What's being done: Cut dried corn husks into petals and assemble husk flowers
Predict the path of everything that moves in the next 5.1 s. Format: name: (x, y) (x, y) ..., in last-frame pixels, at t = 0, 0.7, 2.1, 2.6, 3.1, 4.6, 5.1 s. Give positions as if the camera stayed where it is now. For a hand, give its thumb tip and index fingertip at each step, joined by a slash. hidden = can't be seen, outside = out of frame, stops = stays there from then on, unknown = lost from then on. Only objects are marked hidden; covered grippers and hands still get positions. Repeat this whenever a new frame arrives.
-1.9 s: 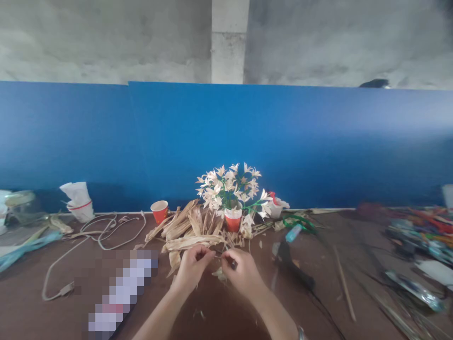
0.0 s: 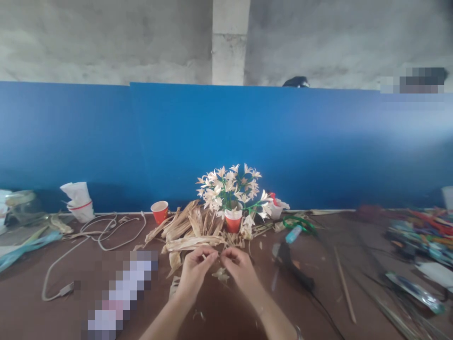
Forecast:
black hot glue gun: (288, 261) (288, 261) (288, 261) (288, 261) (287, 260) (232, 264) (232, 264)
thin corn husk flower core: (219, 254) (215, 257) (222, 258) (223, 256) (218, 249) (211, 246) (211, 247)
left hand: (217, 254)/(216, 258) (220, 262)/(219, 268) (221, 261)/(221, 268) (220, 264)/(223, 269) (220, 253)/(221, 262) (212, 250)/(213, 256) (212, 249)/(214, 256)
right hand: (222, 257)/(222, 263) (219, 259)/(213, 260) (225, 252)/(223, 256) (226, 251)/(229, 261) (294, 268)/(295, 260) (226, 265)/(229, 269) (226, 264)/(229, 271)

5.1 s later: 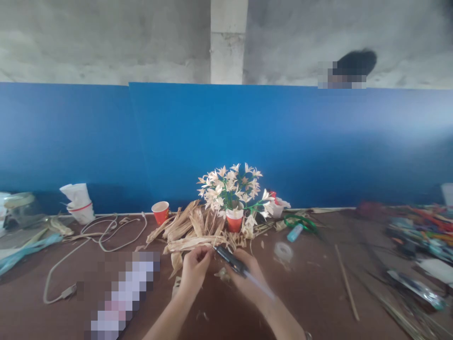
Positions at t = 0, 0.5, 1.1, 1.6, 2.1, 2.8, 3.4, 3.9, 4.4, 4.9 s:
black hot glue gun: (234, 263) (234, 263) (234, 263) (239, 259) (288, 261) stops
thin corn husk flower core: (213, 246) (213, 246) (213, 245) (213, 245) (211, 244) (214, 244) (220, 253) (221, 255) (221, 253) (223, 257)
left hand: (214, 249)/(216, 256) (215, 249)/(216, 255) (214, 249)/(215, 255) (212, 249)/(213, 255) (212, 247)/(212, 253) (213, 251)/(214, 255) (219, 257)/(220, 264) (218, 261)/(222, 266) (220, 259)/(221, 266) (222, 261)/(224, 261)
right hand: (229, 264)/(232, 270) (231, 265)/(232, 271) (232, 268)/(234, 271) (237, 266)/(238, 262) (297, 269)/(295, 262) (230, 261)/(221, 262) (228, 255)/(224, 254) (229, 256)/(224, 253) (229, 252)/(227, 243) (228, 248)/(227, 253)

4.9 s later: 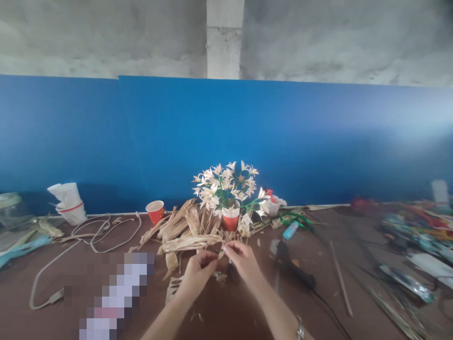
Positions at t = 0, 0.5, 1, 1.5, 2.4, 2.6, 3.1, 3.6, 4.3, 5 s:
black hot glue gun: (285, 259) (285, 259) (285, 259) (285, 259) (285, 259) (285, 259) (285, 259) (285, 259) (269, 257) (252, 256)
thin corn husk flower core: (219, 256) (219, 257) (219, 255) (219, 256) (220, 258) (220, 258) (219, 256) (219, 257) (216, 251) (214, 247)
small corn husk petal: (222, 253) (221, 253) (220, 252) (219, 252) (221, 256) (222, 256) (220, 253) (220, 254) (218, 247) (215, 244)
left hand: (218, 260)/(219, 260) (215, 260)/(218, 259) (215, 261)/(219, 258) (218, 262)/(220, 263) (222, 262)/(222, 264) (221, 262)/(222, 264) (221, 257)/(220, 264) (221, 258)/(219, 266) (216, 255)/(215, 263) (213, 251)/(214, 254)
right hand: (224, 247)/(223, 252) (222, 246)/(221, 251) (222, 246)/(220, 252) (222, 246)/(220, 251) (223, 252)/(222, 257) (223, 252)/(223, 257) (221, 253)/(221, 256) (219, 253)/(221, 259) (263, 251)/(263, 247) (250, 261)/(249, 260)

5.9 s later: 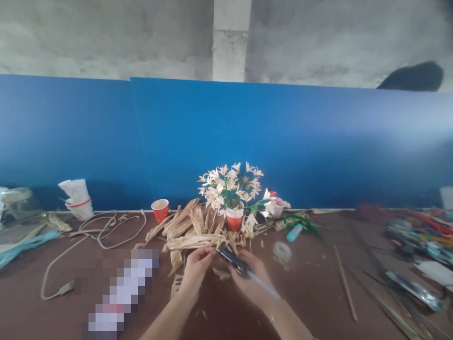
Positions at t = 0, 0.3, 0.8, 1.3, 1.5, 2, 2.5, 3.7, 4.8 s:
black hot glue gun: (236, 263) (236, 263) (268, 254) (284, 257) (286, 260) (286, 260) (286, 260) (286, 260) (242, 257)
right hand: (233, 265)/(234, 271) (233, 265)/(234, 271) (271, 259)/(268, 254) (293, 268)/(288, 261) (290, 263)/(288, 259) (259, 258)/(256, 259) (235, 259)/(233, 265) (235, 254)/(231, 255) (240, 260)/(238, 257)

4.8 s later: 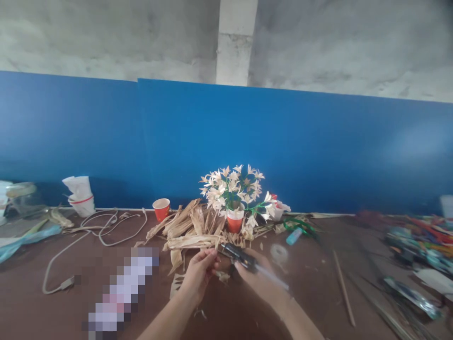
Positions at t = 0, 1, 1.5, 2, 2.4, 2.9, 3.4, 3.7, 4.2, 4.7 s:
black hot glue gun: (242, 258) (239, 260) (239, 260) (273, 256) (283, 263) stops
small corn husk petal: hidden hidden hidden hidden hidden hidden (221, 267) (222, 254) (222, 250) (222, 249)
right hand: (239, 262)/(238, 258) (235, 263)/(236, 267) (237, 263)/(236, 266) (279, 268)/(279, 262) (259, 264)/(253, 260) (221, 269)/(217, 272) (225, 268)/(223, 269) (224, 251)/(226, 255) stops

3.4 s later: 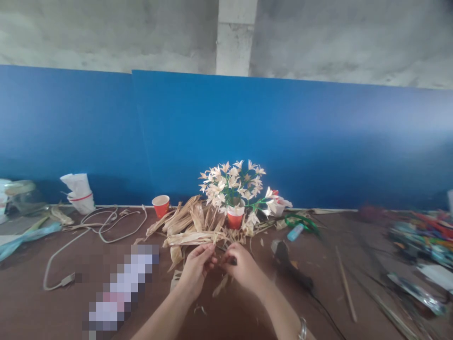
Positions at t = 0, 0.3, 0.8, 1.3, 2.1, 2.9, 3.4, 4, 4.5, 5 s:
thin corn husk flower core: (214, 243) (217, 246) (219, 246) (219, 246) (219, 247) (218, 247) (219, 247) (223, 250) stops
small corn husk petal: (215, 240) (218, 243) (219, 243) (219, 244) (219, 244) (218, 244) (221, 244) (224, 246) stops
small corn husk petal: (222, 263) (222, 250) (222, 246) (222, 246) (221, 246) (220, 244) (222, 244) (225, 244) stops
left hand: (216, 247)/(215, 249) (219, 249)/(217, 252) (220, 251)/(219, 253) (222, 251)/(221, 255) (220, 250)/(218, 255) (217, 250)/(215, 253) (218, 251)/(220, 257) (221, 257)/(222, 256) (223, 254)/(222, 256) (226, 257)/(225, 262)
right hand: (225, 264)/(223, 266) (224, 247)/(226, 251) (223, 245)/(224, 248) (223, 245)/(224, 249) (223, 248)/(224, 248) (221, 247)/(220, 248) (219, 249)/(220, 253) (223, 244)/(225, 251) (225, 248)/(221, 246) (225, 255)/(227, 255)

